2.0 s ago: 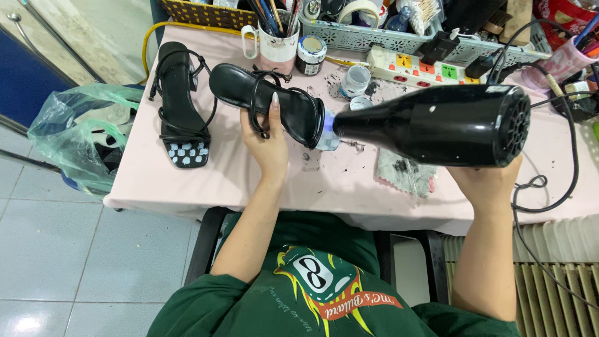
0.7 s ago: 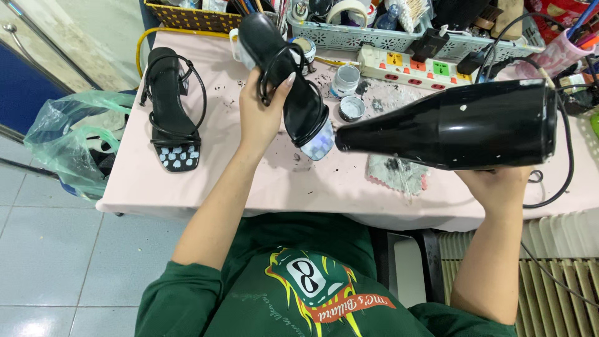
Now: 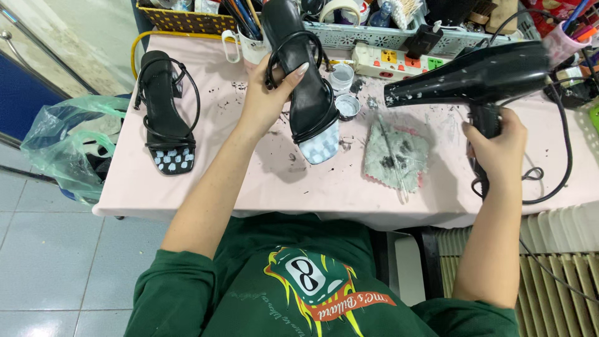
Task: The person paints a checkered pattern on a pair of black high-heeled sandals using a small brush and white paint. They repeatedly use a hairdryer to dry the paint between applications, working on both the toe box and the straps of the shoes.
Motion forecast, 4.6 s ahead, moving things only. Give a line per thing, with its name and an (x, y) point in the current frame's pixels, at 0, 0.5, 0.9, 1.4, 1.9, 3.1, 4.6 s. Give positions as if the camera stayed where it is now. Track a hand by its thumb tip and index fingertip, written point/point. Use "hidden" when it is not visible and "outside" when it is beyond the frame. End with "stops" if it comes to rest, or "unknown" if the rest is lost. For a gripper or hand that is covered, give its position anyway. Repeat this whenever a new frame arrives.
black high-heeled sandal: (301, 82) (301, 91) (288, 92) (303, 124) (313, 125) (302, 92) (300, 117)
black hairdryer: (477, 82) (451, 99) stops
left hand: (301, 70)/(297, 54) (281, 67)/(296, 69) (279, 60)/(297, 79) (319, 120)/(319, 116) (311, 132)/(315, 130) (287, 104)/(313, 105) (265, 136)/(234, 115)
right hand: (466, 125)/(480, 119) (457, 118)/(489, 112) (419, 122)/(424, 113) (346, 155)/(363, 101) (340, 160)/(364, 110) (324, 159)/(355, 140) (343, 160)/(320, 158)

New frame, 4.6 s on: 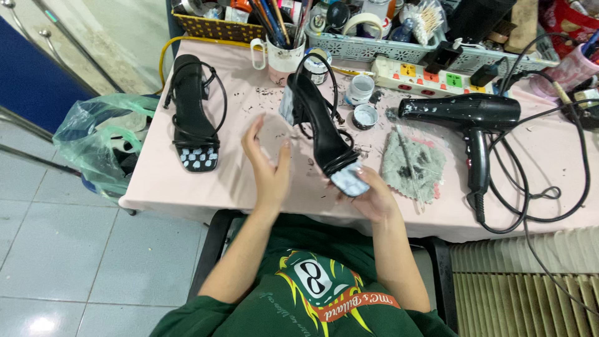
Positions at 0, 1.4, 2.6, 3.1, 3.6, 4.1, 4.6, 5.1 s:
black high-heeled sandal: (320, 126) (259, 111) stops
black high-heeled sandal: (192, 113) (192, 103) (327, 118) (328, 118) (327, 114) (325, 122) stops
thin clear-handled paintbrush: (407, 164) (407, 164) (423, 136) (453, 56) (390, 74) (426, 74) (396, 99) (424, 150)
left hand: (287, 143)/(260, 121) (183, 78)/(158, 65) (324, 108)/(298, 86) (326, 113)/(300, 94) (325, 112)/(301, 91) (321, 111)/(301, 95) (322, 110)/(301, 93) (323, 124)/(307, 94)
right hand: (362, 170)/(337, 168) (276, 139)/(285, 129) (427, 156)/(430, 153) (429, 58)/(421, 61) (384, 78)/(384, 80) (411, 82)/(408, 89) (388, 102)/(390, 104) (415, 143)/(422, 144)

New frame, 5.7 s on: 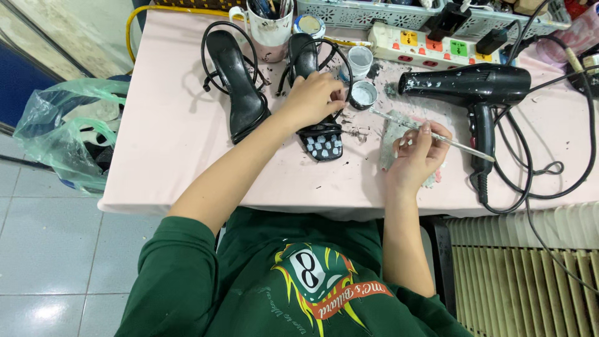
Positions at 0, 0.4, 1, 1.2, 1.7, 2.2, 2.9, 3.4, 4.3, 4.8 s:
thin clear-handled paintbrush: (431, 134) (428, 134) (423, 136) (402, 140) (357, 149) (354, 145) (359, 143) (365, 138) (355, 144) (357, 141)
left hand: (342, 110)/(335, 103) (341, 84)/(343, 71) (316, 127)/(316, 104) (315, 124)/(317, 103) stops
right hand: (427, 126)/(429, 127) (425, 128)/(431, 126) (416, 129)/(424, 129) (386, 133)/(394, 132) (334, 142)/(340, 142) (334, 139)/(340, 140) (338, 136)/(344, 138) (346, 131)/(351, 135) (333, 137)/(338, 139) (338, 136)/(344, 137)

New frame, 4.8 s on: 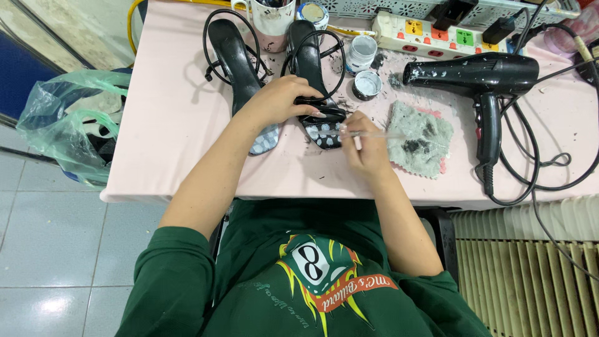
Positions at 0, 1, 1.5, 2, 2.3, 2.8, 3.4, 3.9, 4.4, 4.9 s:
thin clear-handled paintbrush: (360, 134) (366, 131) (359, 132) (368, 126) (367, 126) (375, 127) (381, 121) (377, 129) (457, 83) (380, 13)
right hand: (342, 129)/(347, 131) (348, 125)/(354, 130) (340, 127)/(346, 130) (358, 117)/(363, 122) (356, 117)/(361, 123) (359, 117)/(365, 123) (368, 114)/(372, 120) (360, 120)/(365, 125) (429, 70)/(432, 74) (367, 30)/(375, 27)

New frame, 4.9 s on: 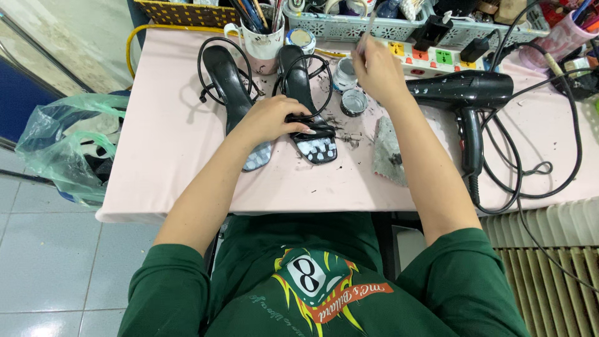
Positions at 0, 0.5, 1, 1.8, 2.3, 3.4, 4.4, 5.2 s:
thin clear-handled paintbrush: (365, 39) (396, 51) (364, 52) (383, 83) (351, 150) (347, 151) (355, 150) (360, 150)
right hand: (354, 54)/(362, 52) (400, 44)/(404, 48) (362, 53)/(371, 52) (372, 85)/(380, 87) (333, 149)/(339, 147) (327, 147)/(333, 147) (343, 143)/(348, 146) (344, 145)/(349, 148)

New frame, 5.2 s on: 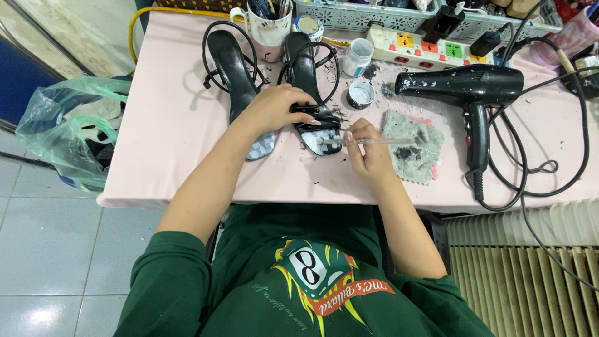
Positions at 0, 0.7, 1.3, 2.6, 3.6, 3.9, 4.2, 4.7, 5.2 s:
thin clear-handled paintbrush: (367, 141) (371, 138) (377, 141) (361, 135) (396, 64) (405, 31) (388, 25) (400, 74) (415, 118)
right hand: (351, 136)/(356, 139) (354, 131)/(360, 135) (357, 135)/(362, 140) (341, 128)/(347, 132) (384, 75)/(391, 75) (388, 35)/(395, 32) (382, 20)/(391, 24) (386, 80)/(392, 80) (388, 117)/(394, 119)

